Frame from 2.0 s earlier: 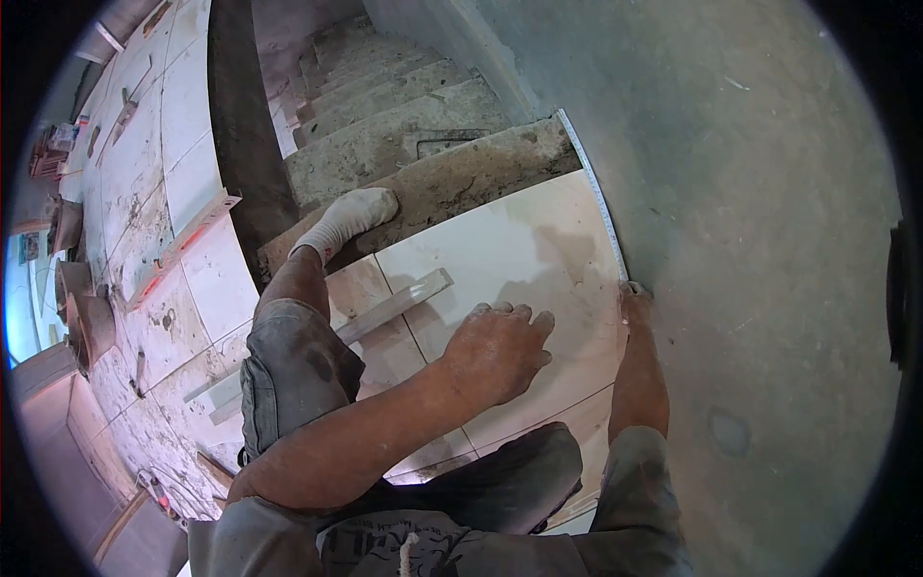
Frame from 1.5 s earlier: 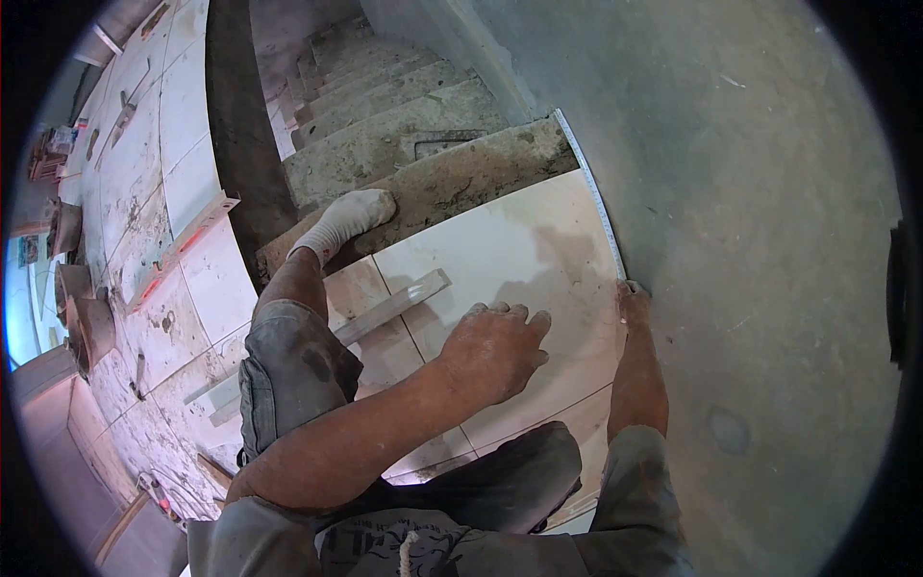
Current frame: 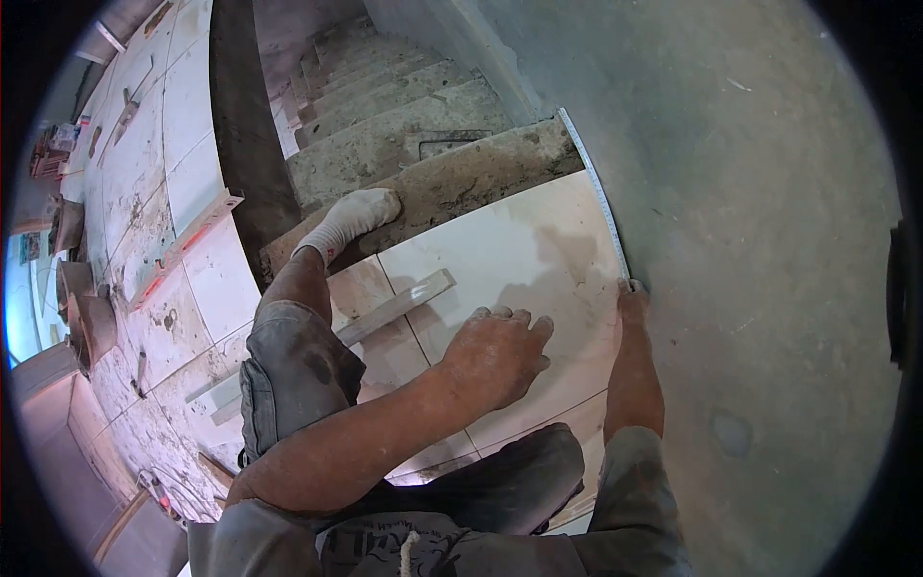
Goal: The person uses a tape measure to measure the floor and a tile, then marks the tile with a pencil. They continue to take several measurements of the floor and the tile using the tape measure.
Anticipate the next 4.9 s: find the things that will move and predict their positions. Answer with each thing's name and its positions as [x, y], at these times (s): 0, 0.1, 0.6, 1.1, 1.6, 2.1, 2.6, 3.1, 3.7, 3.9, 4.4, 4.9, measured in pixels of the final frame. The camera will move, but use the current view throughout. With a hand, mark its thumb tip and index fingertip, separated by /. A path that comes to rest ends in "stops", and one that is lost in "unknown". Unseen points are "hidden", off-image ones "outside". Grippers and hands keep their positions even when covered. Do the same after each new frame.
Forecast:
left hand: [540, 365]/[542, 325] [541, 365]/[541, 327] [536, 365]/[533, 330] [534, 369]/[533, 333] [535, 372]/[535, 336] [535, 372]/[532, 343] stops

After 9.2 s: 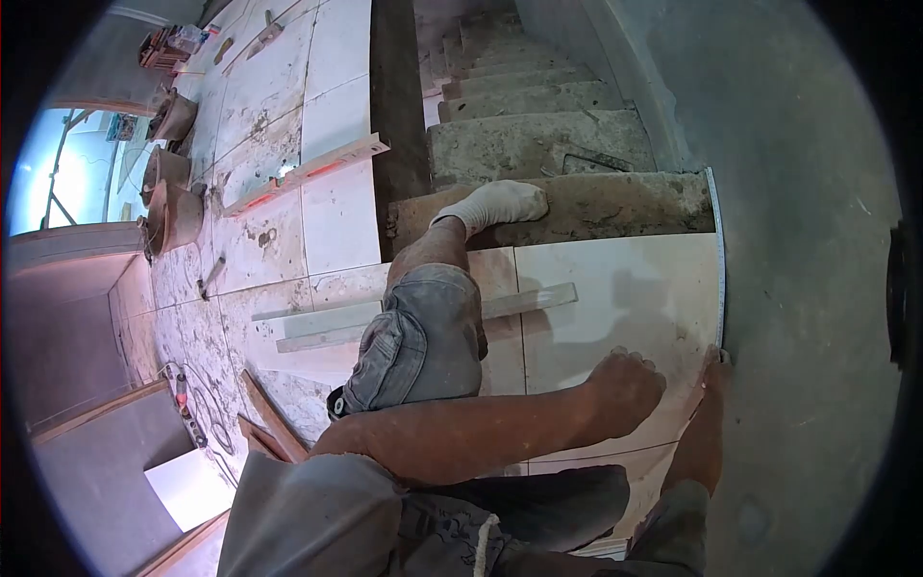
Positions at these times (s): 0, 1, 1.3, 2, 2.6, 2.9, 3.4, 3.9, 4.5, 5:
tape measure: [720, 353] [721, 349] [721, 350] [722, 348] [723, 348] [722, 349] [722, 349] [718, 351] [740, 439] [871, 398]
left hand: [640, 409]/[644, 388] [645, 415]/[651, 388] [646, 414]/[655, 385] [644, 415]/[653, 386] [645, 416]/[654, 387] [644, 417]/[653, 387] [645, 416]/[653, 387] [636, 413]/[643, 390] [705, 290]/[688, 275] outside/[430, 26]
right hand: [714, 347]/[718, 351] [714, 343]/[719, 347] [715, 343]/[719, 348] [714, 342]/[718, 348] [715, 343]/[718, 348] [715, 341]/[719, 346] [714, 342]/[717, 348] [713, 346]/[715, 346] [741, 426]/[734, 431] [872, 359]/[860, 388]

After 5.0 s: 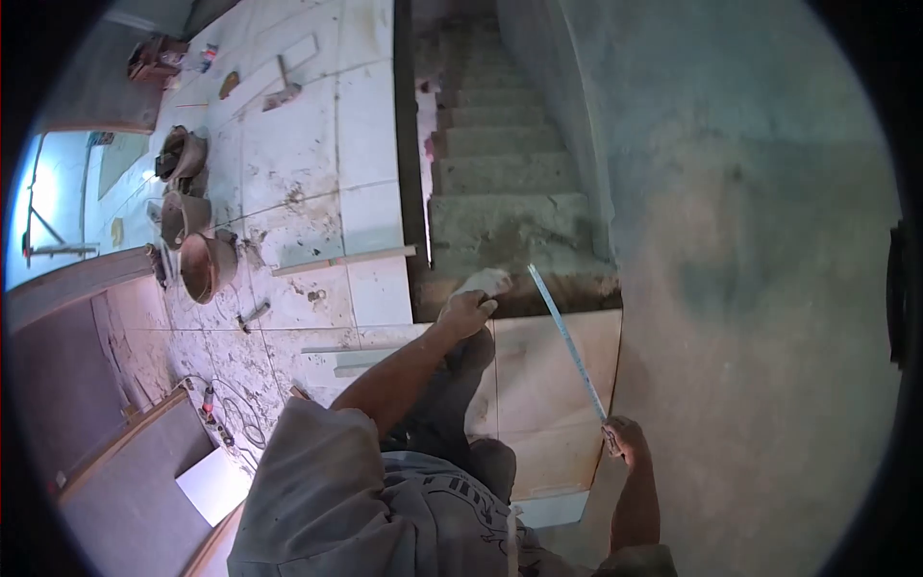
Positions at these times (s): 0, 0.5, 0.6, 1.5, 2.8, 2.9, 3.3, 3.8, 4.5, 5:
tape measure: [610, 433] [700, 382] [702, 380] [648, 227] [555, 230] [559, 234] [560, 233] [582, 210] [595, 226] [602, 268]
left hand: [497, 305]/[491, 302] [412, 224]/[406, 231] [404, 234]/[398, 243] [384, 398]/[396, 401] [327, 409]/[338, 407] [325, 408]/[337, 407] [327, 413]/[339, 412] [321, 414]/[334, 414] [316, 421]/[328, 419] [317, 440]/[329, 439]
right hand: [611, 423]/[607, 429] [699, 368]/[694, 367] [699, 366]/[694, 364] [625, 207]/[633, 218] [518, 220]/[536, 223] [524, 224]/[541, 227] [529, 218]/[546, 227] [553, 188]/[568, 198] [563, 199]/[578, 213] [582, 249]/[593, 250]

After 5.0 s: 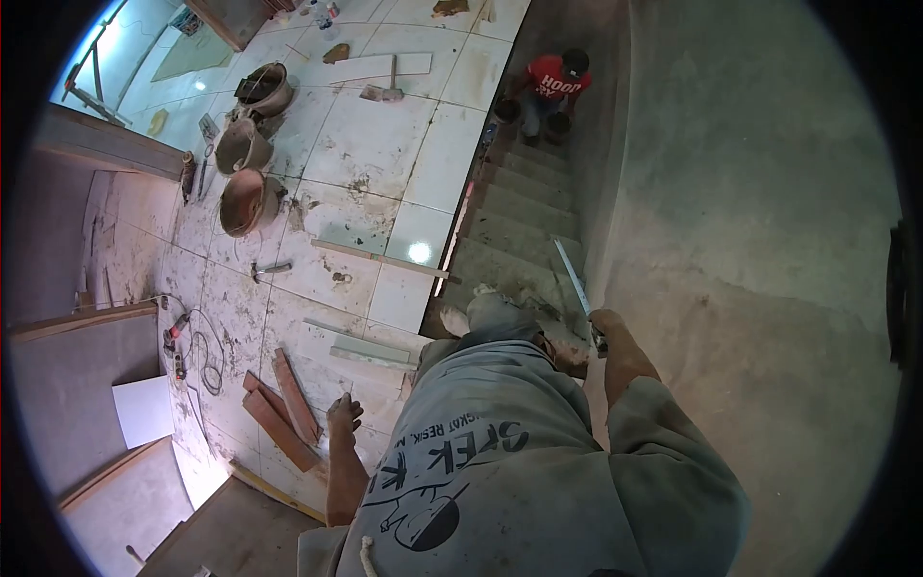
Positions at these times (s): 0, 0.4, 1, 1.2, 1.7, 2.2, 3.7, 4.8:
tape measure: [597, 335] [592, 331] [593, 323] [592, 320] [599, 322] [596, 314] [592, 316] [555, 259]
left hand: [347, 394]/[352, 397] [339, 388]/[345, 391] [341, 385]/[346, 388] [343, 384]/[349, 389] [350, 378]/[355, 381] [355, 383]/[361, 387] [349, 381]/[356, 385] [353, 421]/[365, 423]
right hand: [589, 319]/[594, 322] [584, 315]/[586, 319] [586, 304]/[589, 312] [583, 301]/[586, 310] [588, 304]/[591, 312] [584, 294]/[589, 303] [574, 298]/[581, 305] [534, 246]/[545, 251]

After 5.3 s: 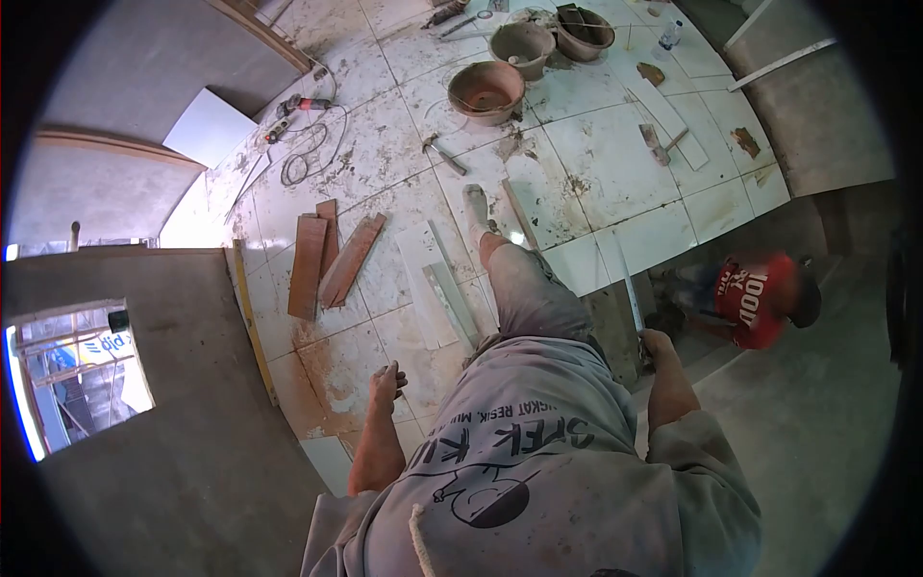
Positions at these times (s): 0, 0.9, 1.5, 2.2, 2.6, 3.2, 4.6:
tape measure: [645, 351] [555, 198] [344, 211] [351, 231] [397, 274] [371, 261] [301, 137]
left hand: [394, 363]/[399, 369] [309, 135]/[311, 145] outside/[342, 7] [342, 27]/[340, 34] [344, 26]/[341, 33] [377, 21]/[376, 28] outside
right hand: [640, 333]/[639, 344] [554, 180]/[553, 197] [362, 203]/[350, 206] [373, 231]/[360, 229] [419, 277]/[409, 273] [393, 260]/[381, 261] [304, 139]/[296, 137]

